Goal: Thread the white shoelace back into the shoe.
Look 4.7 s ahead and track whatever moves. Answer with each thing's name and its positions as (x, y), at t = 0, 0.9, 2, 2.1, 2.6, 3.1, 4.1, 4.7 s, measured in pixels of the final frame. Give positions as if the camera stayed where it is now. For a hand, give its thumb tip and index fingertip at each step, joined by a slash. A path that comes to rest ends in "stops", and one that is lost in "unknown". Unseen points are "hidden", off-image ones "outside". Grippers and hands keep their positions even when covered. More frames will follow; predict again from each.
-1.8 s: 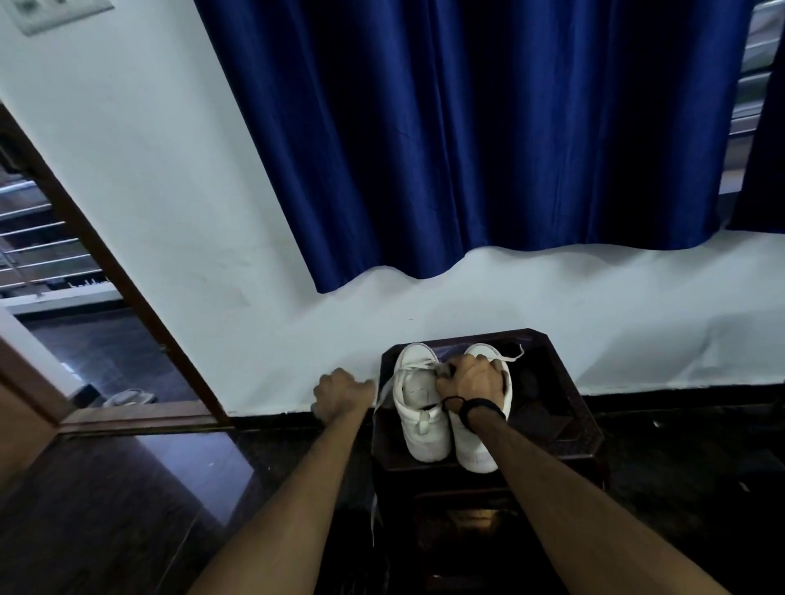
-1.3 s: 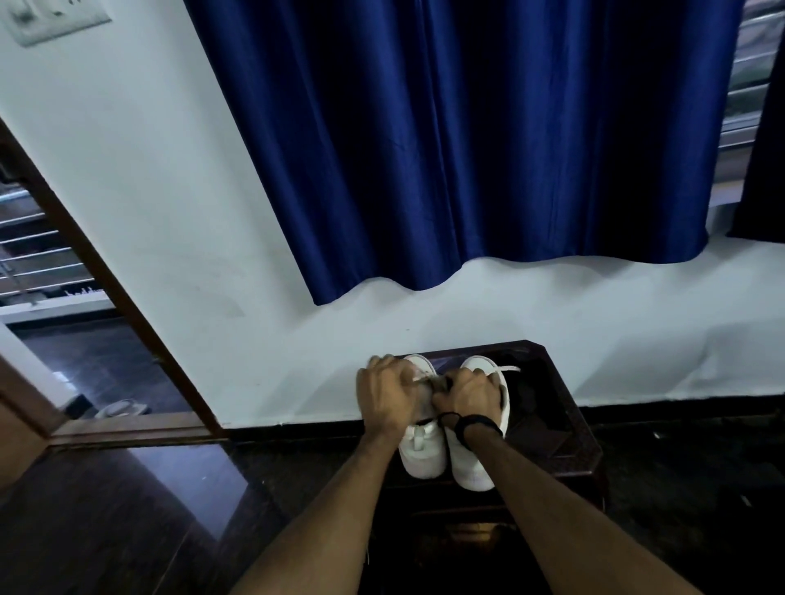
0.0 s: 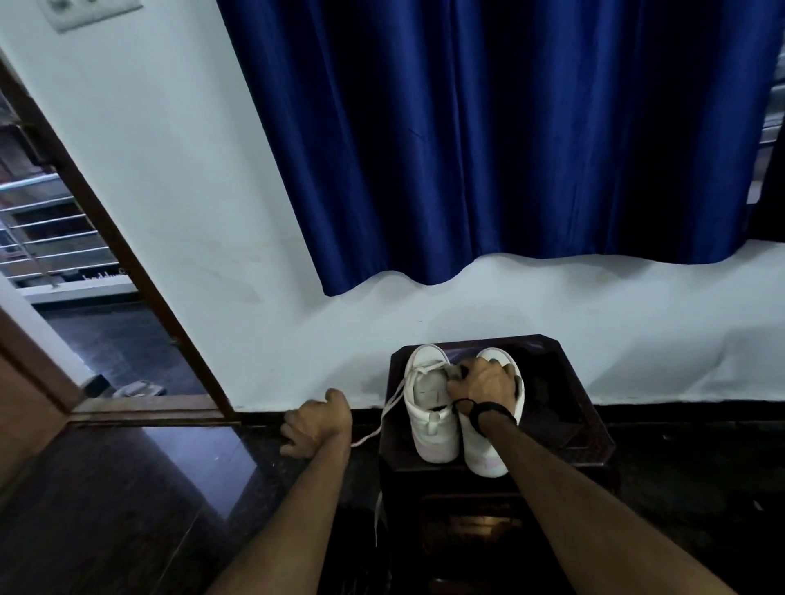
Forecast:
white shoelace: (383, 415) (427, 366) (418, 368) (425, 352) (423, 357) (496, 343) (520, 362) (452, 368)
left hand: (328, 397)/(315, 413) (413, 388)/(412, 376) (412, 388)/(409, 377) (412, 391)/(410, 376) (410, 390)/(408, 374) (420, 393)/(411, 368) (439, 370)/(433, 372) (441, 372)/(432, 382)
right hand: (456, 370)/(463, 380) (440, 354)/(436, 355) (423, 363)/(424, 361) (437, 339)/(434, 338) (425, 362)/(421, 349) (505, 302)/(514, 293) (455, 372)/(463, 373) (453, 370)/(466, 372)

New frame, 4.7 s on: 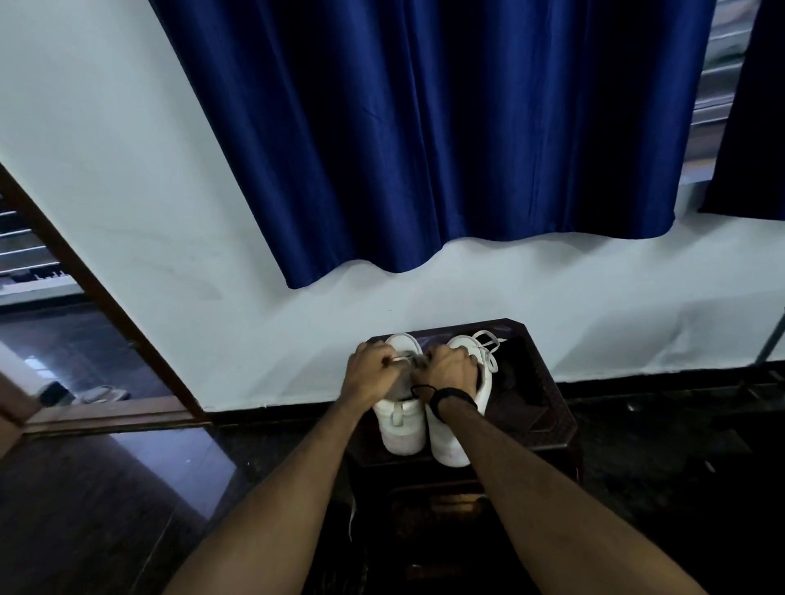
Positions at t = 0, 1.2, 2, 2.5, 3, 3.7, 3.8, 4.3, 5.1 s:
white shoelace: (417, 358) (417, 355) (410, 353) (359, 385) (393, 359) (389, 339) (392, 335) (389, 352) (381, 353)
left hand: (407, 363)/(398, 373) (405, 366)/(409, 361) (406, 362)/(401, 354) (308, 324)/(317, 313) (377, 362)/(365, 353) (377, 389)/(372, 377) (376, 389)/(371, 375) (380, 389)/(373, 375) (380, 379)/(372, 374)
right hand: (418, 360)/(432, 360) (421, 362)/(434, 360) (420, 360)/(434, 358) (419, 363)/(435, 360) (407, 370)/(398, 354) (401, 354)/(416, 355) (406, 329)/(400, 335) (397, 361)/(394, 344) (387, 363)/(388, 355)

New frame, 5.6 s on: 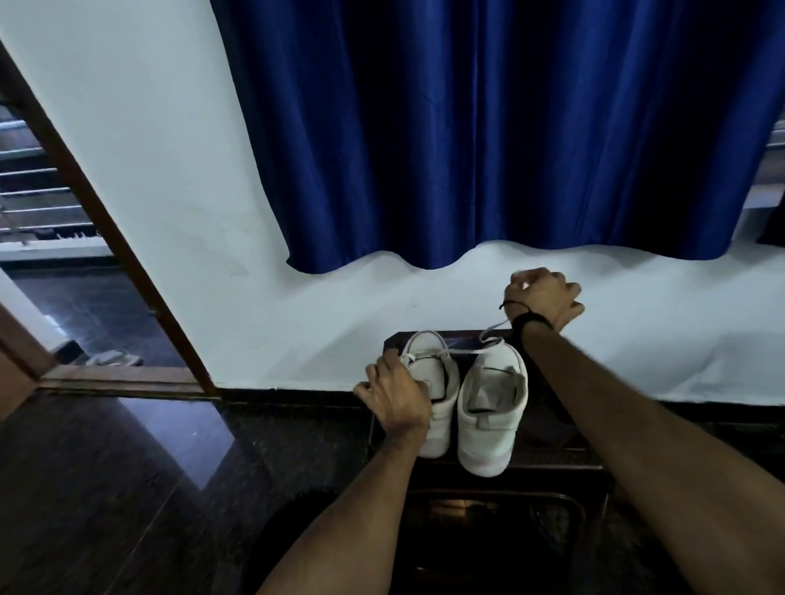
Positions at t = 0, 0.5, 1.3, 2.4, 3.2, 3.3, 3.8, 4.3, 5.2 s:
white shoelace: (481, 343) (496, 346) (457, 348) (411, 331) (406, 293) (408, 303) (410, 315) (403, 345) (435, 303)
left hand: (414, 386)/(397, 358) (434, 363)/(431, 351) (430, 324)/(434, 331) (372, 292)/(355, 283) (389, 260)/(398, 251) (392, 259)/(401, 255) (401, 276)/(407, 288) (412, 370)/(405, 358) (411, 334)/(420, 338)
right hand: (520, 282)/(523, 277) (448, 356)/(463, 358) (457, 362)/(467, 356) (458, 365)/(467, 358) (457, 365)/(469, 357) (456, 364)/(470, 357) (460, 365)/(469, 359) (432, 355)/(429, 348) (428, 271)/(426, 282)

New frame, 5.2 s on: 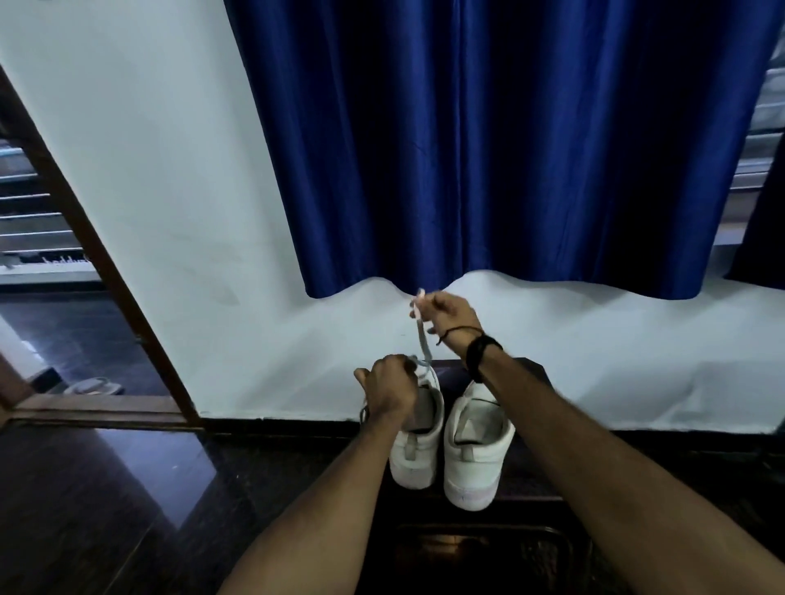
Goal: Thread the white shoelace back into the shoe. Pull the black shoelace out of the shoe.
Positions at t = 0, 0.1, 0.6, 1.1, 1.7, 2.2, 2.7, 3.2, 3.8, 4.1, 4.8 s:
white shoelace: (422, 334) (414, 347) (418, 305) (422, 340) (437, 281) (338, 375) (271, 499) outside hidden hidden hidden
white sneaker: (417, 429) (415, 428) (415, 426) (412, 423) (420, 420) (416, 418) (416, 418) (416, 418) (416, 418) (423, 424) (425, 414)
white sneaker: (478, 442) (478, 442) (478, 442) (478, 442) (478, 442) (478, 442) (478, 442) (478, 442) (478, 442) (481, 450) (473, 426)
left hand: (399, 364)/(409, 367) (395, 335)/(408, 340) (423, 378)/(408, 360) (418, 312)/(434, 317) (407, 402)/(386, 369) (287, 353)/(358, 366) (262, 469)/(281, 477) (289, 526)/(279, 570) (337, 438)/(339, 437) (430, 403)/(427, 391) (439, 410)/(431, 417)
right hand: (415, 303)/(414, 313) (425, 362)/(422, 343) (434, 290)/(415, 291) (423, 372)/(413, 361) (441, 256)/(432, 263) (347, 333)/(344, 342) (289, 487)/(258, 474) (305, 583)/(301, 573) (337, 443)/(327, 423) (439, 395)/(454, 387) (453, 418)/(454, 417)

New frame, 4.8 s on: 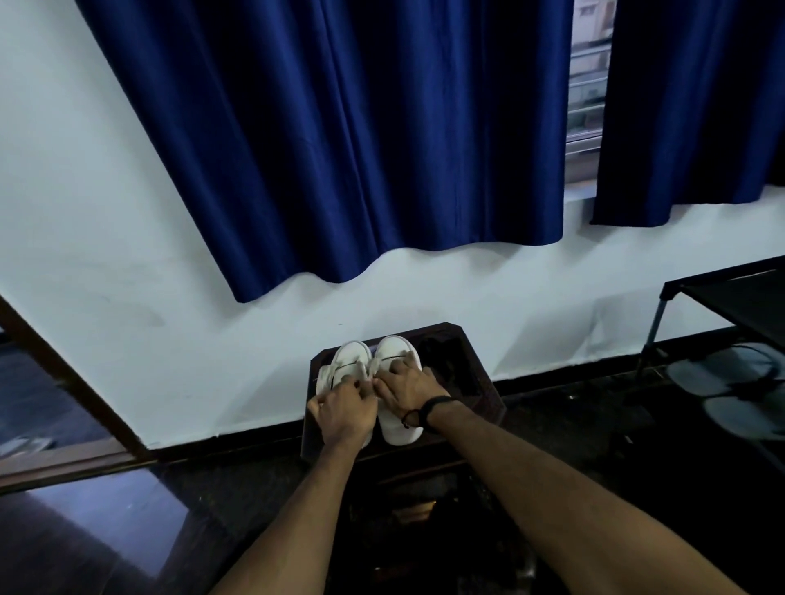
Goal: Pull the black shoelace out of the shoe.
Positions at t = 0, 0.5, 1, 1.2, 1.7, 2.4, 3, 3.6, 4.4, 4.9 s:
black shoelace: hidden (436, 366) (436, 356) (440, 362) (385, 321) (352, 327) (406, 319) (433, 326) (397, 336) (419, 330)
white sneaker: (397, 388) (398, 383) (396, 379) (397, 381) (396, 386) (396, 386) (396, 386) (396, 386) (399, 384) (409, 362)
left hand: (363, 379)/(359, 387) (421, 396)/(402, 380) (421, 393)/(401, 379) (423, 382)/(406, 362) (368, 307)/(380, 322) (338, 308)/(352, 314) (386, 315)/(397, 319) (417, 339)/(422, 339) (371, 358)/(369, 352) (398, 359)/(396, 346)
right hand: (376, 383)/(381, 383) (433, 374)/(436, 347) (429, 377)/(426, 372) (439, 352)/(421, 350) (400, 317)/(396, 315) (372, 399)/(369, 388) (429, 307)/(418, 300) (432, 308)/(427, 314) (400, 346)/(391, 346) (416, 334)/(417, 334)

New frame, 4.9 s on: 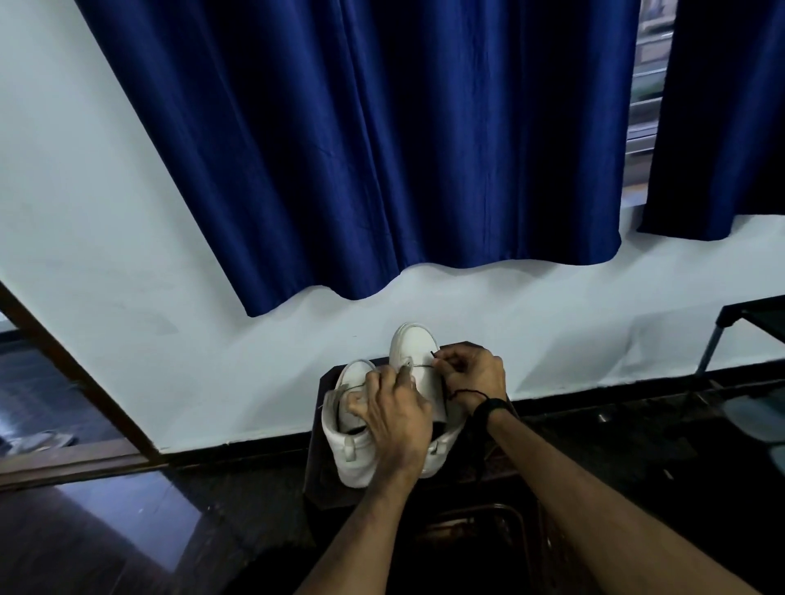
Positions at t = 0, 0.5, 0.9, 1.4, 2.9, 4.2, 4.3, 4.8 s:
black shoelace: (437, 357) (426, 360) (422, 358) (413, 362) (415, 357) (399, 359) (394, 362) (394, 320)
white sneaker: (424, 395) (433, 392) (433, 394) (437, 398) (436, 396) (412, 398) (409, 400) (413, 412)
left hand: (412, 391)/(410, 374) (421, 399)/(423, 376) (421, 399)/(422, 377) (421, 400)/(423, 383) (415, 398)/(419, 377) (390, 402)/(390, 391) (390, 403)/(389, 390) (386, 397)/(382, 373)
right hand: (433, 362)/(434, 362) (431, 358)/(423, 356) (429, 358)/(418, 356) (422, 351)/(417, 355) (419, 358)/(399, 330) (400, 374)/(417, 385) (397, 373)/(413, 377) (407, 261)/(410, 268)

